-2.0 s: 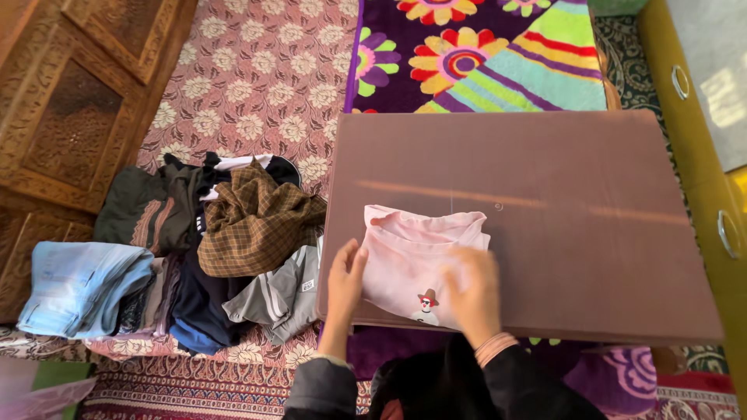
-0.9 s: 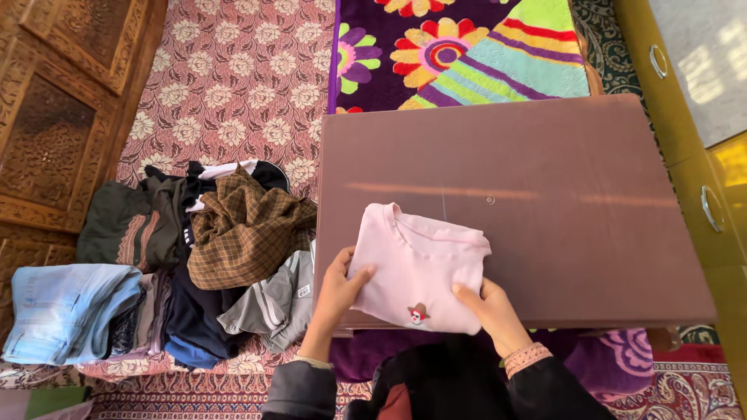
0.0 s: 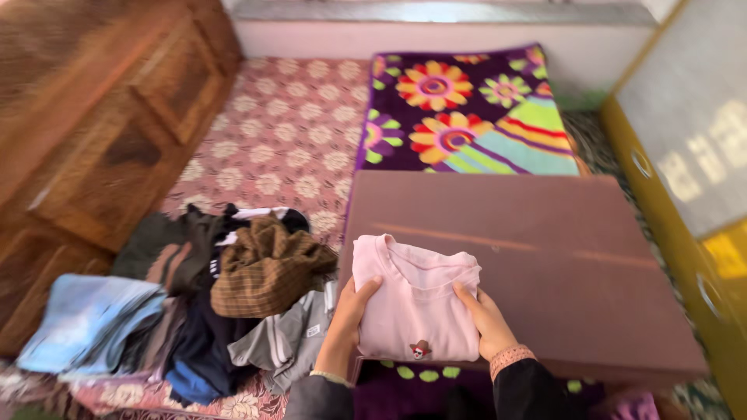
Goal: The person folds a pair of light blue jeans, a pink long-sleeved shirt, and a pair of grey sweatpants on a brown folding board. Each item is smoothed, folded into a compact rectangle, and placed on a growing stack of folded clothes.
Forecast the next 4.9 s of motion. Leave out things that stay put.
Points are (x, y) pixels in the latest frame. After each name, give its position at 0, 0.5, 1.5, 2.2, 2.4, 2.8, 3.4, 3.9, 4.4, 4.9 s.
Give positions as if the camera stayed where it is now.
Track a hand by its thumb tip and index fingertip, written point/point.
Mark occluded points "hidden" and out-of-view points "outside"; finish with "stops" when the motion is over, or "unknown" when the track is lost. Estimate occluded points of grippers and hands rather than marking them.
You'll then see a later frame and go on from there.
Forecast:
pink shirt: (417, 301) (279, 349) outside (27, 318) (41, 320) (48, 309) stops
grey sweatpants: (287, 338) (287, 338) (287, 338) (287, 338) (287, 338) (287, 338) (325, 307) (227, 265) (164, 263) (284, 171)
left hand: (378, 279)/(377, 268) (217, 364)/(222, 344) outside outside (15, 322)/(5, 318) (66, 301)/(60, 281) (197, 303)/(200, 290) (211, 334)/(198, 268) (142, 206)/(164, 192) (200, 43)/(257, 41)
right hand: (458, 284)/(448, 284) (322, 308)/(310, 293) (48, 392)/(50, 381) (65, 321)/(80, 307) (69, 319)/(82, 307) (173, 329)/(189, 321) (319, 336)/(327, 350) (249, 268)/(247, 271) (173, 269)/(193, 247) (274, 310)/(329, 256)

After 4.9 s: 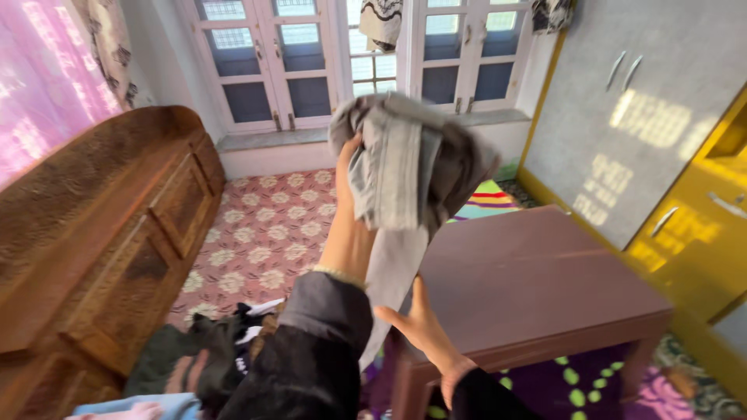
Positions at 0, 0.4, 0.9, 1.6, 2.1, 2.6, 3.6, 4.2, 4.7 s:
grey sweatpants: (406, 187) (467, 161) (519, 156) (509, 252) (526, 255) (500, 263) (523, 257) (500, 266) (504, 252)
left hand: (368, 131)/(388, 128) (439, 121)/(452, 119) (469, 132)/(475, 132) (411, 296)/(414, 306) (393, 284)/(396, 282) (420, 322)/(410, 326) (416, 289)/(417, 286) (470, 286)/(446, 291) (429, 292)/(421, 308)
right hand: (382, 311)/(407, 270) (465, 213)/(473, 196) (564, 122)/(557, 111) (548, 284)/(534, 259) (587, 271)/(582, 257) (584, 286)/(573, 277) (678, 253)/(678, 251) (607, 250)/(614, 252) (696, 230)/(695, 238)

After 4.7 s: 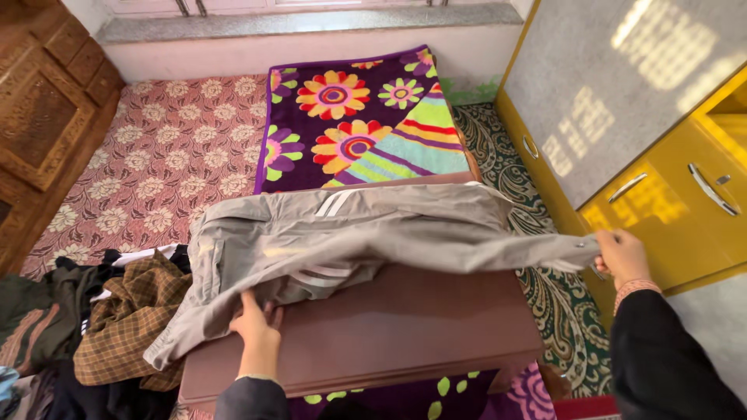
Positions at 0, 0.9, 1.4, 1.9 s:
grey sweatpants: (350, 239) (351, 246) (332, 252) (297, 249)
left hand: (245, 287)/(243, 301) (217, 321)/(183, 345) (192, 341)/(186, 341) (67, 288)/(85, 282)
right hand: (596, 227)/(592, 236) (380, 293)/(380, 269) (382, 236)/(386, 224) (434, 253)/(431, 237)

